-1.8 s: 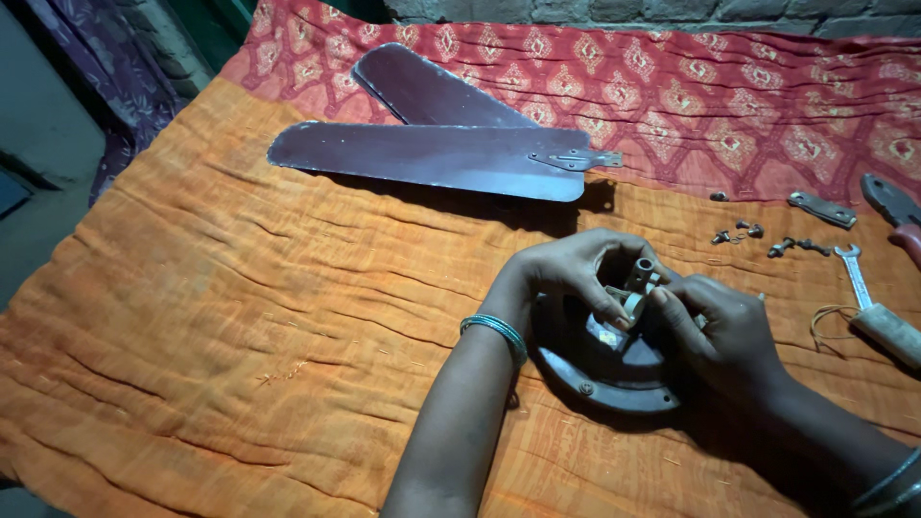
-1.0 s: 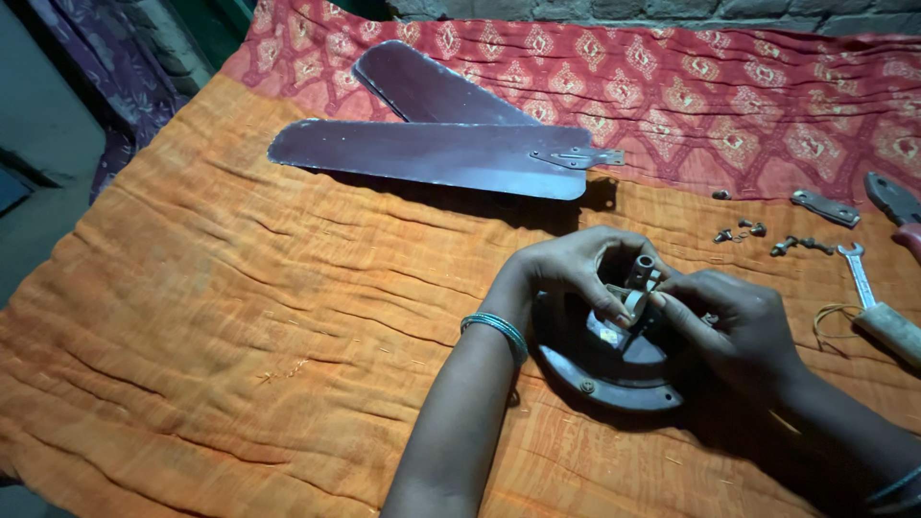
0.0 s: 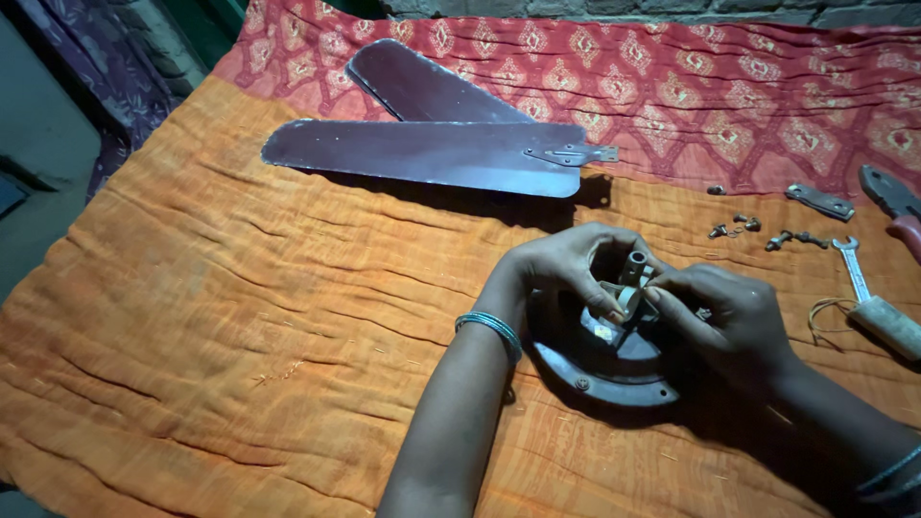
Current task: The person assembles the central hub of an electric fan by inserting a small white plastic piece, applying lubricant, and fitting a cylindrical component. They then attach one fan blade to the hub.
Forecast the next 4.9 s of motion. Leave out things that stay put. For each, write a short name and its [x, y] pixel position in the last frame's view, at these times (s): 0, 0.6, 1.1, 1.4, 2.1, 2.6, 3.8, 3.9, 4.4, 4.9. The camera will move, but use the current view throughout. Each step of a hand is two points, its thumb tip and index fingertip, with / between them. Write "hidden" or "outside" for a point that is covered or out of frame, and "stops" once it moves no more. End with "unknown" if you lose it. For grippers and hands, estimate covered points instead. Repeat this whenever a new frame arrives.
right hand: [656, 300]/[656, 286] [663, 313]/[657, 290] [654, 295]/[657, 287] [660, 304]/[666, 281] [652, 294]/[655, 293] [662, 308]/[659, 286] [658, 292]/[667, 304] [661, 306]/[664, 290] [661, 306]/[663, 289] [656, 307]/[657, 293]

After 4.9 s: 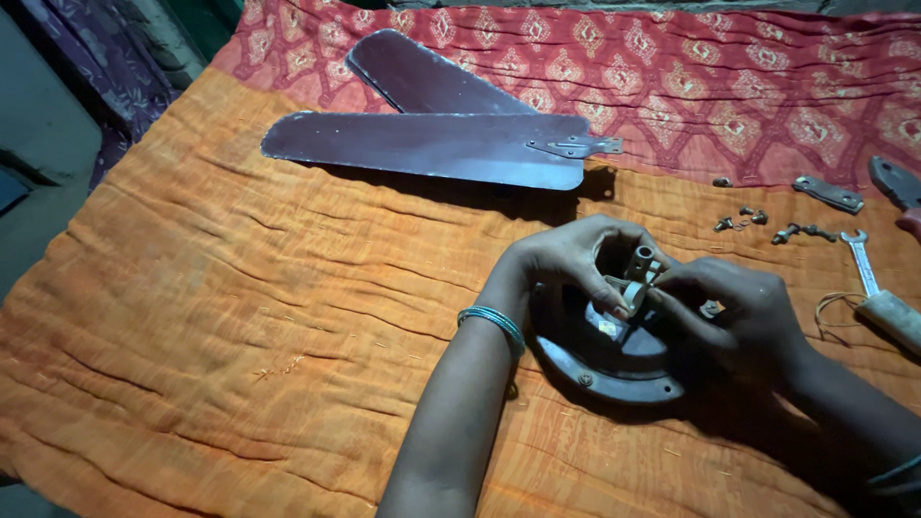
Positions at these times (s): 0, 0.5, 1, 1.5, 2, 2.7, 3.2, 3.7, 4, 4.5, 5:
right hand: [662, 300]/[663, 286] [666, 294]/[665, 280] [667, 303]/[666, 284] [663, 300]/[665, 280] [663, 308]/[666, 281] [663, 299]/[663, 283] [663, 301]/[664, 286] [662, 301]/[662, 287] [664, 301]/[664, 285] [659, 293]/[658, 286] [657, 275]/[662, 296]

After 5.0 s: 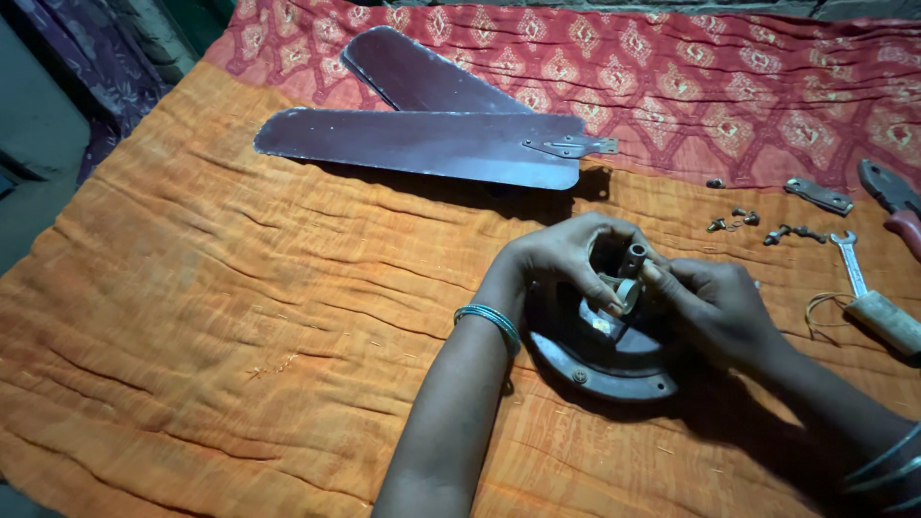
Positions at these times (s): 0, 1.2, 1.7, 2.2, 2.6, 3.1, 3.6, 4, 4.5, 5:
pale slim tester screwdriver: hidden [767, 303] [767, 303] [767, 303] [767, 303] [767, 303] [767, 303] [767, 303] [767, 303] [781, 315]
right hand: [651, 274]/[656, 295] [644, 282]/[654, 293] [657, 304]/[653, 283] [654, 295]/[656, 281] [650, 282]/[655, 293] [660, 303]/[656, 282] [660, 287]/[672, 290] [830, 282]/[838, 260] [872, 271]/[863, 241] [750, 337]/[768, 316]

